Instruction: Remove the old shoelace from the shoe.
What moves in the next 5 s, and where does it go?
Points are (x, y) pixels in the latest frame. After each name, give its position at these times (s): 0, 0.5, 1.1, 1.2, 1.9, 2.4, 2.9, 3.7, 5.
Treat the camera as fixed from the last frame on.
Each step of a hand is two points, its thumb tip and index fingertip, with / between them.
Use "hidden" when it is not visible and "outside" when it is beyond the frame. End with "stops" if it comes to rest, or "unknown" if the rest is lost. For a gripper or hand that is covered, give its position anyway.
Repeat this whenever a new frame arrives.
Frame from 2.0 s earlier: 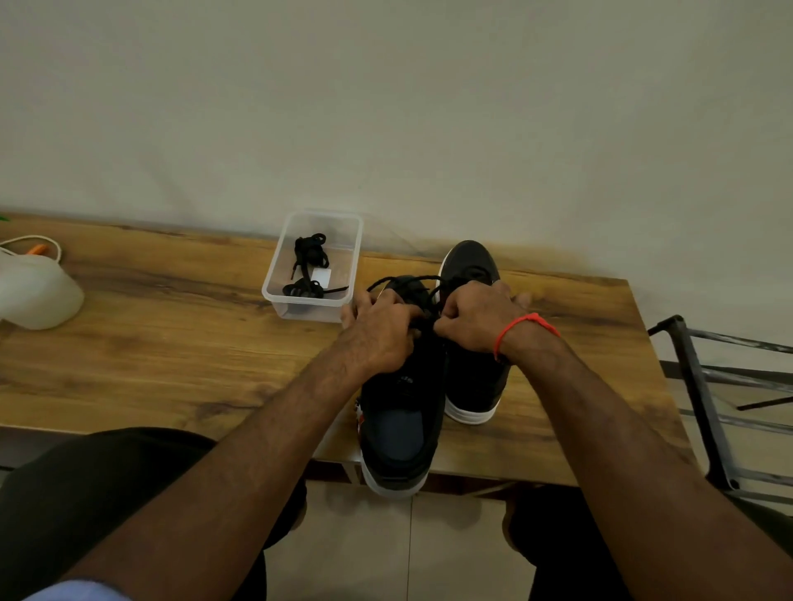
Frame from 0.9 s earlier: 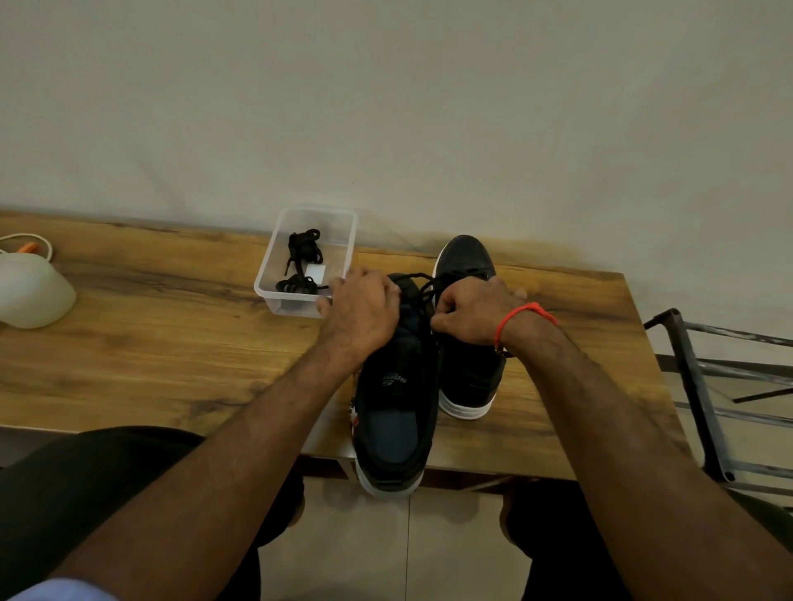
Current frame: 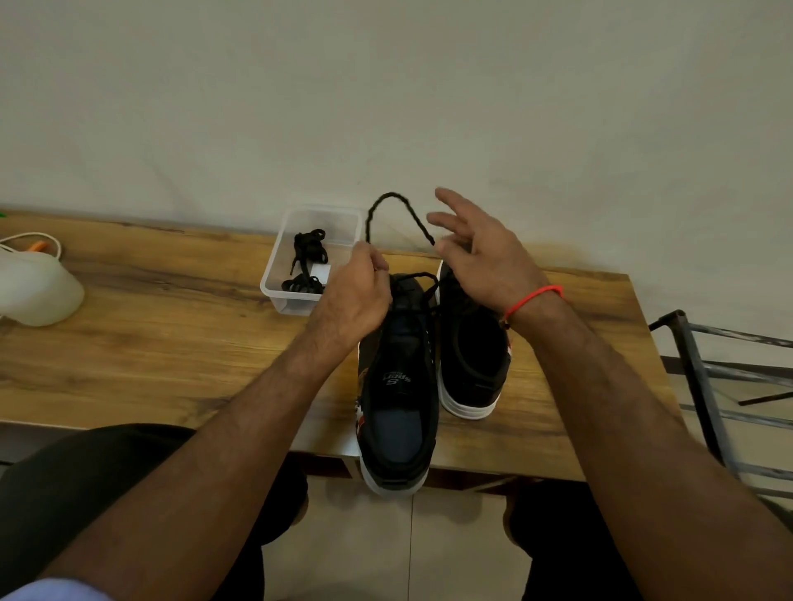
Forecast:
black shoelace: (396, 242) (402, 266) (407, 268) (406, 268) (418, 273) (412, 264) (410, 261) (419, 257) (428, 228)
left hand: (377, 267)/(386, 266) (413, 319)/(418, 303) (378, 257)/(377, 259) (381, 260)/(380, 246) (415, 289)/(425, 264) (403, 260)/(398, 239) (403, 249)/(399, 244) (417, 253)/(417, 241) (420, 216)/(462, 212)
right hand: (443, 239)/(433, 197) (415, 324)/(441, 323) (431, 328)/(454, 326) (431, 326)/(453, 327) (434, 325)/(452, 329) (434, 324)/(452, 326) (433, 324)/(447, 323) (443, 225)/(439, 241) (448, 227)/(434, 236)

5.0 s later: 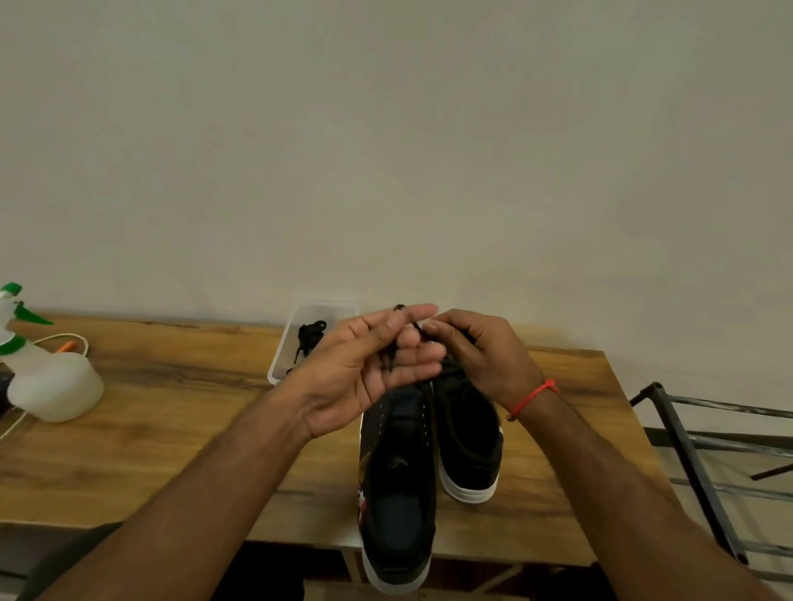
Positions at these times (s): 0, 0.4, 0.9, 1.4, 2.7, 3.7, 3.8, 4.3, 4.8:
black shoelace: (411, 326) (381, 341) (414, 376) (402, 344) (414, 347) (403, 352) (417, 387) (391, 337) (395, 329)
left hand: (403, 319)/(436, 314) (385, 317)/(406, 288) (416, 383)/(444, 390) (396, 348)/(422, 340) (403, 326)/(445, 326) (399, 343)/(424, 346) (417, 368)/(437, 394) (389, 329)/(413, 324) (379, 309)/(418, 305)
right hand: (428, 324)/(418, 331) (388, 380)/(391, 386) (431, 353)/(429, 352) (414, 354)/(408, 355) (434, 333)/(426, 344) (409, 368)/(412, 373) (432, 348)/(437, 349) (399, 380)/(403, 387) (410, 383)/(406, 386)

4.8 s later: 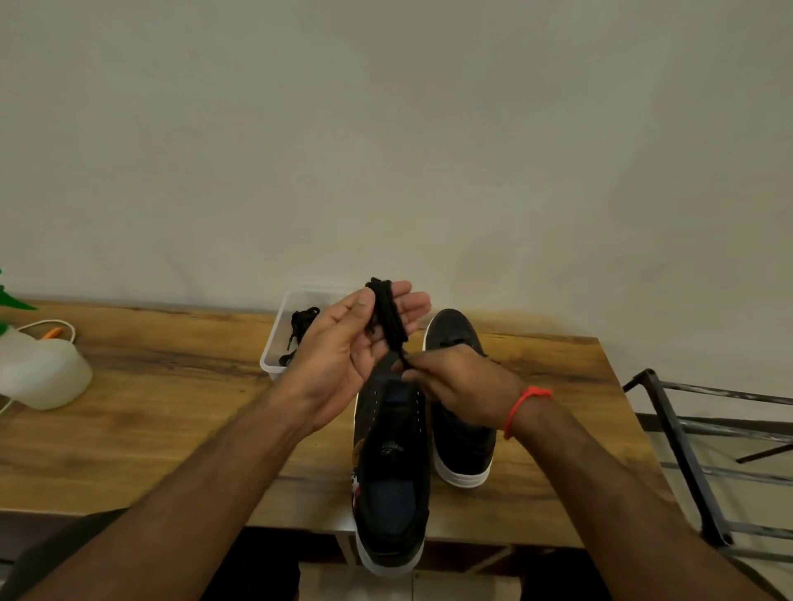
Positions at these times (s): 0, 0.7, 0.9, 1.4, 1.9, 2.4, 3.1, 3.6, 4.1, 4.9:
black sneaker with white sole: (392, 456) (392, 456) (392, 456) (392, 456) (392, 456) (392, 456) (392, 456) (392, 456) (394, 455) (378, 401)
black sneaker with white sole: (461, 400) (461, 400) (461, 400) (461, 400) (461, 400) (461, 400) (461, 400) (461, 400) (461, 397) (454, 440)
black shoelace: (388, 315) (404, 352) (397, 354) (386, 348) (383, 354) (393, 359) (281, 428) (283, 423) stops
left hand: (371, 294)/(411, 290) (410, 323)/(423, 365) (401, 318)/(427, 350) (386, 309)/(395, 350) (377, 300)/(377, 350) (400, 324)/(409, 323) (285, 408)/(288, 404) (278, 402)/(271, 384) (417, 428)/(394, 386) (356, 386)/(371, 333)
right hand: (403, 370)/(400, 373) (418, 329)/(415, 338) (414, 323)/(410, 346) (397, 340)/(382, 344) (392, 340)/(385, 346) (396, 345)/(401, 351) (395, 359)/(402, 376) (408, 359)/(405, 364) (477, 368)/(489, 360) (473, 456)/(478, 437)

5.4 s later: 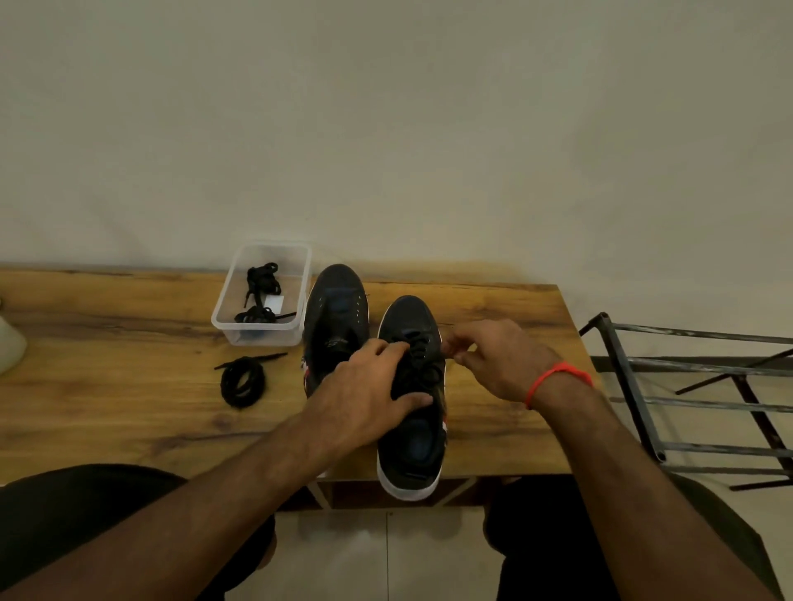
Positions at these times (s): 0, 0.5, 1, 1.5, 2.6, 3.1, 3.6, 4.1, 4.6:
black shoelace: (420, 354) (419, 355) (424, 356) (432, 351) (422, 366) (417, 365) (419, 367) (430, 359) (442, 362)
left hand: (430, 390)/(408, 334) (403, 398)/(404, 347) (400, 396)/(402, 340) (398, 395)/(404, 342) (398, 401)/(393, 346) (398, 405)/(393, 339) (400, 404)/(394, 344) (391, 398)/(395, 348) (409, 369)/(410, 335)
right hand: (454, 350)/(439, 349) (433, 351)/(430, 352) (442, 369)/(433, 357) (476, 299)/(481, 303) (422, 351)/(408, 346) (438, 366)/(422, 354) (433, 372)/(424, 360) (460, 302)/(464, 305) (465, 309)/(460, 290)

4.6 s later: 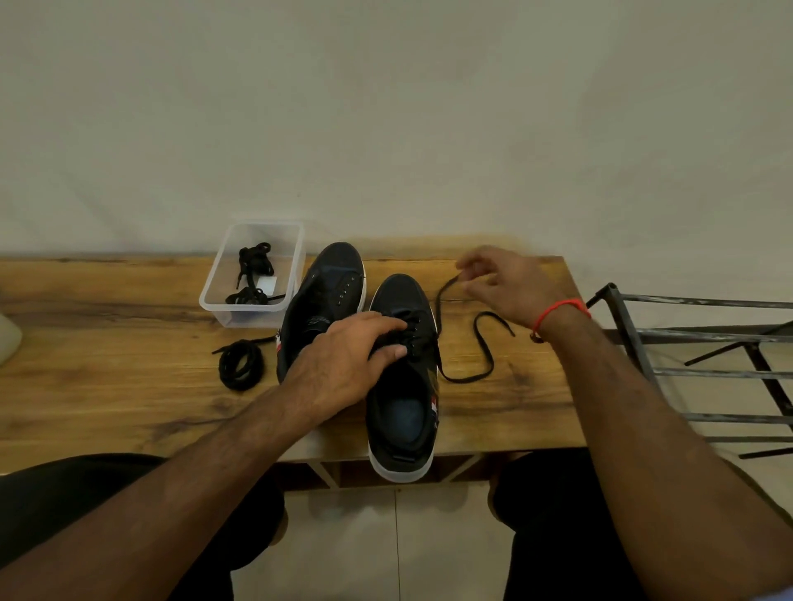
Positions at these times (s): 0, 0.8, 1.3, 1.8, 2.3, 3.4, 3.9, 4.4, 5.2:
black shoelace: (434, 336) (408, 339) (406, 335) (410, 334) (408, 328) (404, 327) (405, 330) (409, 333) (411, 334)
left hand: (405, 346)/(406, 312) (396, 332)/(397, 354) (397, 335)/(404, 344) (405, 331)/(406, 339) (389, 331)/(399, 328) (383, 305)/(377, 306) (397, 334)/(395, 335) (400, 335)/(402, 334) (405, 333)/(407, 343)
right hand: (464, 283)/(458, 263) (410, 348)/(408, 339) (409, 332)/(416, 338) (411, 325)/(415, 328) (418, 310)/(416, 307) (463, 291)/(465, 288) (416, 341)/(415, 341) (418, 339)/(420, 335) (418, 332)/(419, 334)

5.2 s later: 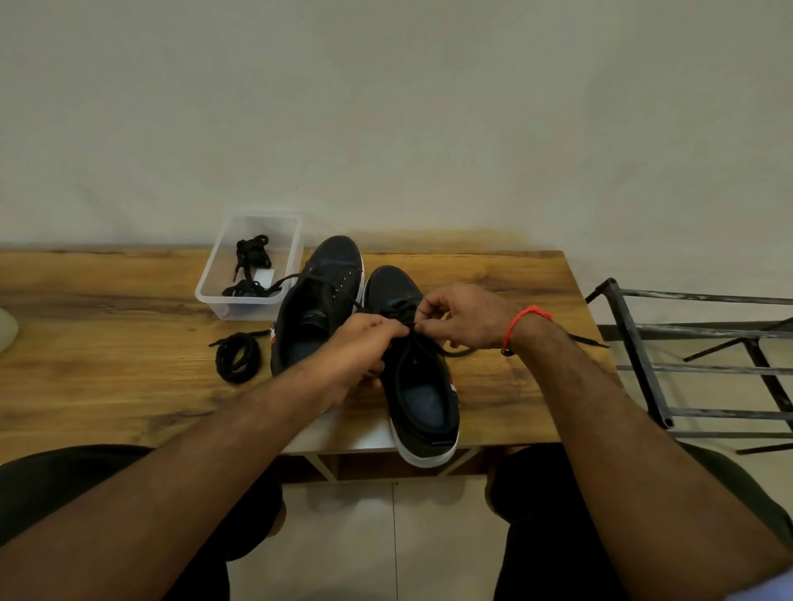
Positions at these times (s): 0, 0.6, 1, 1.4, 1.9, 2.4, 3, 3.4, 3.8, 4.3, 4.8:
black shoelace: (410, 327) (401, 310) (404, 320) (402, 319) (402, 319) (403, 318) (405, 324) (398, 314) (401, 317) (401, 307) (408, 300)
left hand: (404, 325)/(405, 336) (310, 230)/(315, 245) (255, 229)/(278, 230) (374, 280)/(332, 223) (400, 348)/(381, 264) (388, 346)/(379, 270) (401, 323)/(399, 314) (378, 302)/(377, 311) (401, 316)/(397, 313) (384, 294)/(383, 284) (375, 293)/(369, 307)
right hand: (417, 324)/(418, 326) (469, 251)/(466, 262) (559, 215)/(556, 225) (475, 247)/(480, 233) (419, 344)/(416, 306) (427, 337)/(417, 306) (410, 329)/(404, 322) (410, 317)/(414, 319) (401, 322)/(403, 320) (417, 305)/(416, 309) (433, 294)/(442, 313)

